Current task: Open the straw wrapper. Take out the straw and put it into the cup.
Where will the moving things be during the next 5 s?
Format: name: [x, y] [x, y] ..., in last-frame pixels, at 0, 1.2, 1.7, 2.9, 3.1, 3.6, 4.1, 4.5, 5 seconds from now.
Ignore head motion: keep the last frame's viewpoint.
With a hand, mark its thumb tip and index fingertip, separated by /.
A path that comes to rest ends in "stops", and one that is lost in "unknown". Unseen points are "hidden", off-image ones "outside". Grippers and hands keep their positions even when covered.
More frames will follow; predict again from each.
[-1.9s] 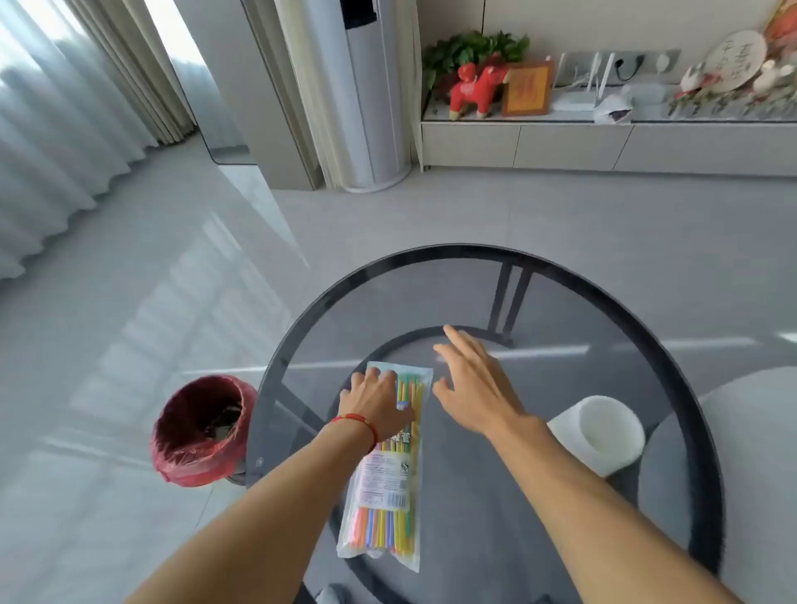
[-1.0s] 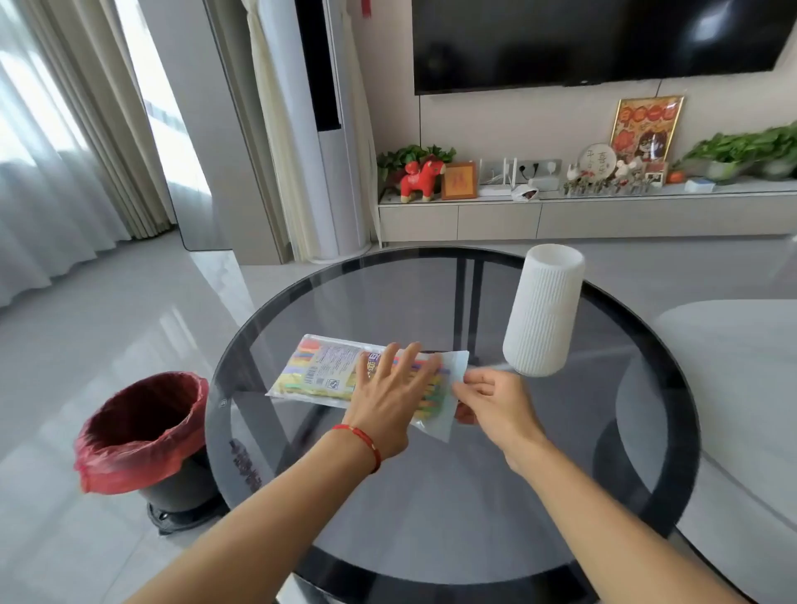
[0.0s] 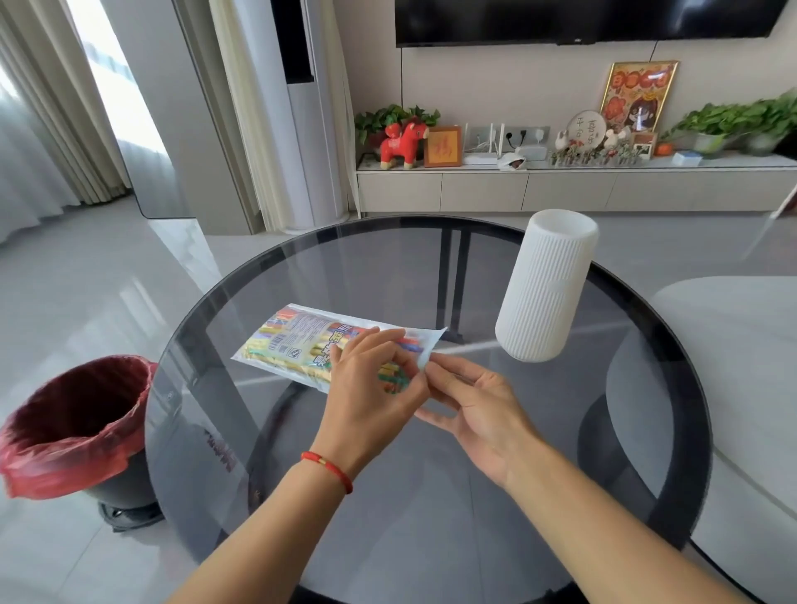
clear plastic straw package: [334, 352] [327, 359] [334, 377] [292, 395] [289, 395] [283, 394] [278, 390] [275, 394] [314, 417]
bunch of green, yellow and pink straws: hidden hidden hidden [393, 379] [415, 375] [438, 368] [452, 365] [479, 370] [466, 384]
left hand: [423, 376]/[418, 374] [398, 385]/[389, 381] [401, 474]/[422, 340] [391, 412]/[386, 356] [388, 400]/[391, 351] [384, 384]/[400, 343] [383, 383]/[396, 346] [375, 389]/[394, 354] [438, 437]/[444, 358]
right hand: [424, 370]/[416, 359] [416, 395]/[428, 376] [433, 383]/[426, 376] [435, 378]/[429, 370] [446, 376]/[439, 358] [491, 347]/[489, 345] [489, 345]/[493, 356] [539, 346]/[549, 359] [479, 365]/[478, 367]

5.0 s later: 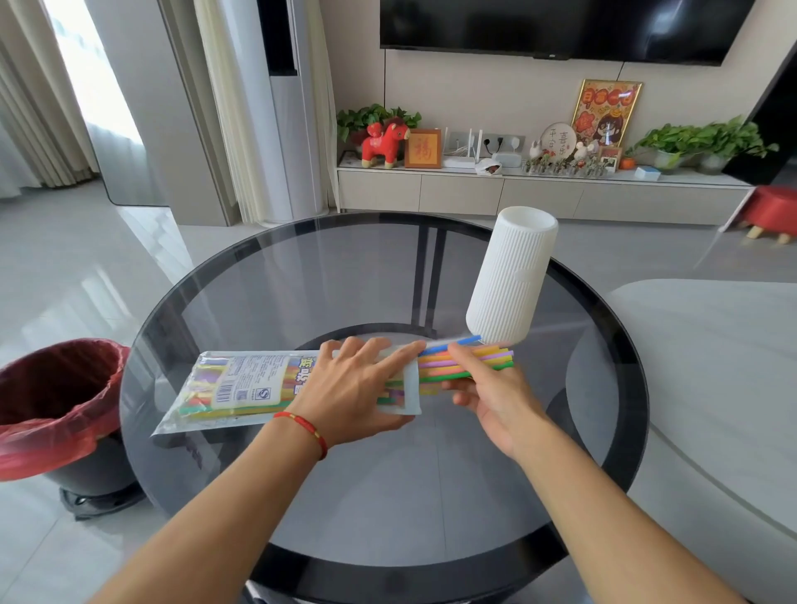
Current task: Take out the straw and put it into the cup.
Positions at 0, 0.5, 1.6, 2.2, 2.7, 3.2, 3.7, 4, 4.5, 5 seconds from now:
clear plastic straw package: [293, 387] [267, 387] [248, 396] [248, 396] [248, 396] [249, 391] [249, 392] [249, 392] [272, 394] [261, 399]
bunch of green, yellow and pink straws: [436, 365] [472, 361] [582, 335] [475, 320] [549, 287] [673, 122] [541, 202] [560, 199] stops
bunch of blue, yellow and lilac straws: hidden hidden hidden hidden [434, 368] [434, 368] [434, 368] [434, 368] [454, 385] [506, 381]
left hand: [409, 411]/[416, 339] [377, 375]/[401, 350] [548, 422]/[528, 335] [495, 399]/[477, 414] [388, 375]/[414, 350] [401, 372]/[413, 349] [411, 418]/[398, 331] [402, 423]/[380, 326] [415, 444]/[423, 363] [410, 439]/[410, 353]
right hand: [449, 347]/[448, 350] [537, 339]/[523, 350] [591, 261]/[566, 299] [439, 284]/[474, 331] [522, 246]/[544, 296] [664, 90]/[649, 129] [520, 187]/[527, 202] [554, 312]/[548, 302] [458, 386]/[460, 380] [573, 390]/[564, 391]

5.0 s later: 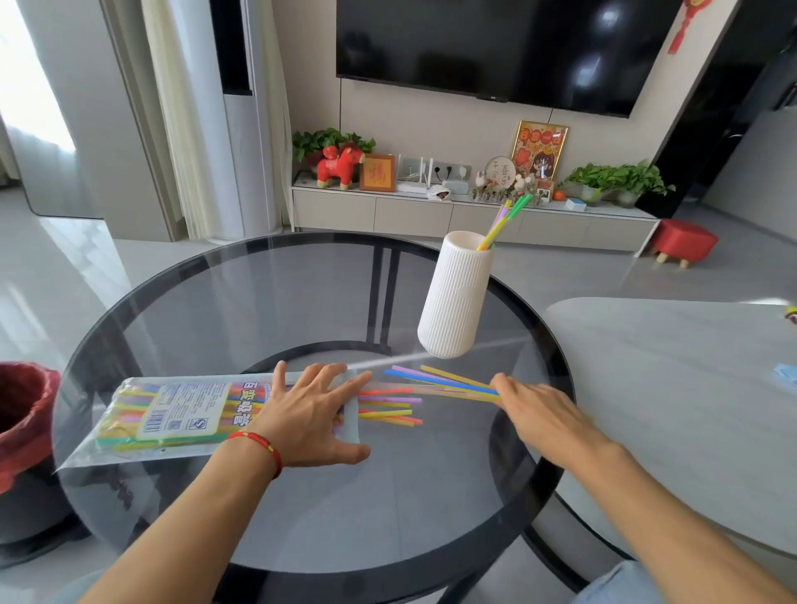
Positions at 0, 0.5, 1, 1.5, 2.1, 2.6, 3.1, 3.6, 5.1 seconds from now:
bunch of blue, yellow and lilac straws: [455, 386] [501, 376] [456, 315] [439, 294] [400, 354] [398, 390] [426, 355] [587, 175] [473, 228]
left hand: [368, 447]/[368, 366] [478, 422]/[491, 350] [451, 319]/[417, 358] [465, 299]/[453, 331] [423, 400]/[396, 428] [431, 401]/[385, 435] [433, 405]/[396, 427] [379, 409]/[366, 361] [371, 451]/[368, 356]
right hand: [513, 394]/[506, 396] [543, 391]/[534, 385] [559, 322]/[585, 276] [427, 225]/[438, 196] [354, 332]/[371, 364] [428, 253]/[377, 298] [385, 313]/[430, 353] [611, 120]/[602, 168] [383, 437]/[385, 393]

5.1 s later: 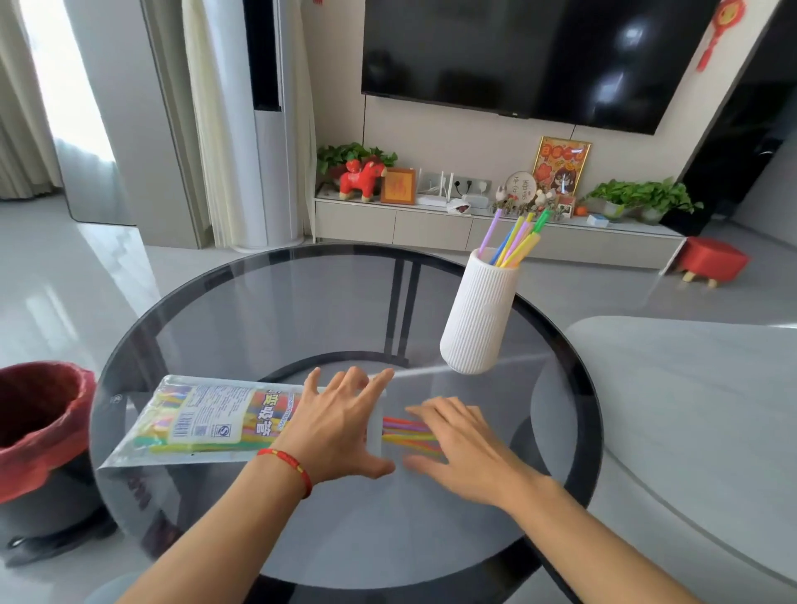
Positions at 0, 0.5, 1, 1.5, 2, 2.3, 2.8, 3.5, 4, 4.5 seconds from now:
clear plastic straw package: [249, 420] [240, 416] [238, 419] [231, 420] [235, 426] stops
bunch of purple, orange and yellow straws: [401, 432] [409, 419] [425, 408] [461, 403] [563, 371] [565, 303] [498, 338] [574, 186] [515, 236] [507, 244]
left hand: [393, 467]/[391, 370] [382, 427]/[380, 409] [381, 410]/[383, 400] [377, 410]/[375, 401] [397, 446]/[385, 383] [400, 456]/[388, 382] [401, 456]/[390, 375] [401, 456]/[390, 380] [401, 456]/[389, 380] [402, 453]/[391, 371]
right hand: [405, 452]/[406, 408] [452, 422]/[440, 421] [503, 388]/[458, 396] [461, 379]/[450, 388] [546, 351]/[538, 368] [536, 300]/[531, 323] [475, 342]/[485, 365] [537, 181]/[531, 205] [517, 178]/[535, 172] [563, 203]/[543, 199]

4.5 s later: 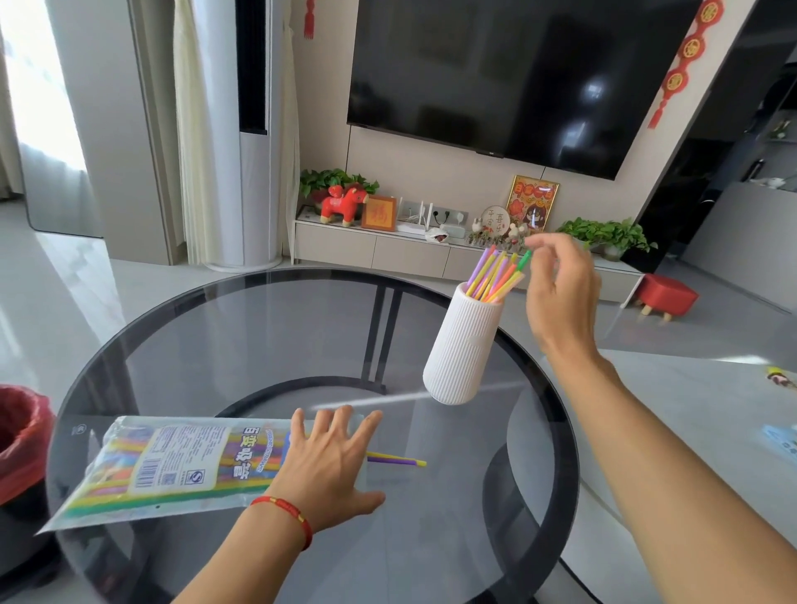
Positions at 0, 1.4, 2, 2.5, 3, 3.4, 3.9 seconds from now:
clear plastic straw package: [209, 463] [247, 445] [252, 450] [220, 452] [215, 451] [222, 449] [227, 467]
bunch of purple, blue, teal and red straws: hidden [383, 468] [388, 469] [402, 465] [395, 466] [395, 469] [407, 447]
left hand: [386, 490]/[377, 404] [381, 493]/[396, 395] [385, 496]/[395, 400] [371, 463]/[371, 450] [370, 459]/[364, 442] [359, 459]/[360, 443] [361, 454]/[364, 434]
right hand: [545, 250]/[526, 245] [373, 476]/[379, 444] [375, 470]/[363, 457] [450, 466]/[438, 453] [449, 462]/[443, 461] [443, 455]/[437, 465] [391, 444]/[383, 469]

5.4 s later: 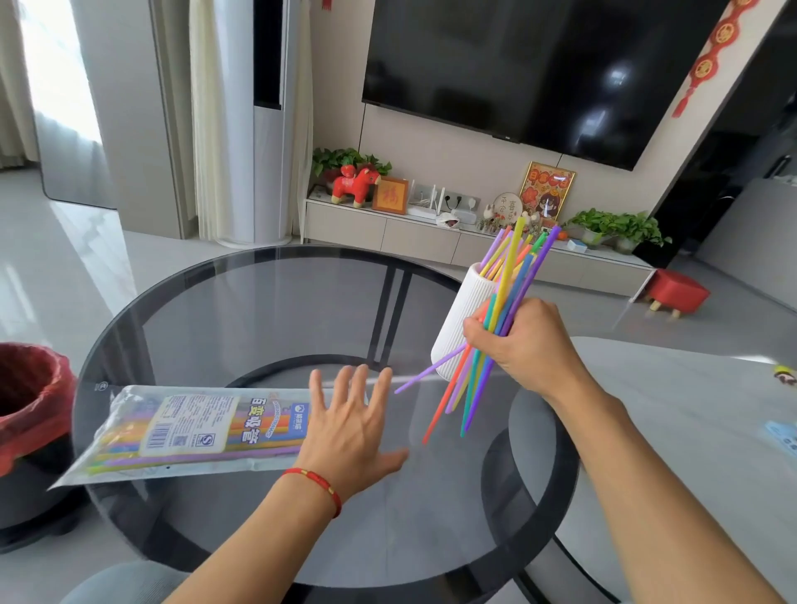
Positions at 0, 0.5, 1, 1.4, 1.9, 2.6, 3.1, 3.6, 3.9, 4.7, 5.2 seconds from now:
clear plastic straw package: [218, 428] [218, 428] [218, 428] [218, 428] [218, 428] [218, 428] [236, 416] [281, 405] [277, 411] [275, 425] [248, 434]
bunch of purple, blue, teal and red straws: [488, 330] [454, 354] [448, 377] [468, 367] [600, 200] [509, 253] [505, 259] stops
bunch of yellow and pink straws: hidden hidden hidden hidden hidden hidden hidden hidden hidden [403, 439] [415, 426]
left hand: [407, 444]/[385, 367] [456, 407]/[445, 422] [459, 409]/[437, 423] [450, 430]/[445, 410] [374, 398]/[385, 370] [398, 448]/[357, 369] [377, 466]/[372, 361] [376, 463]/[403, 372] [373, 473]/[403, 372] [375, 469]/[395, 381] [373, 455]/[384, 412]
right hand: [465, 318]/[481, 338] [421, 348]/[427, 355] [423, 313]/[440, 341] [446, 313]/[473, 355] [607, 137]/[599, 186] [507, 217]/[550, 190] [526, 241]/[517, 230] [392, 436]/[377, 420] [376, 445]/[371, 418] [395, 448]/[393, 417] [451, 425]/[444, 418]

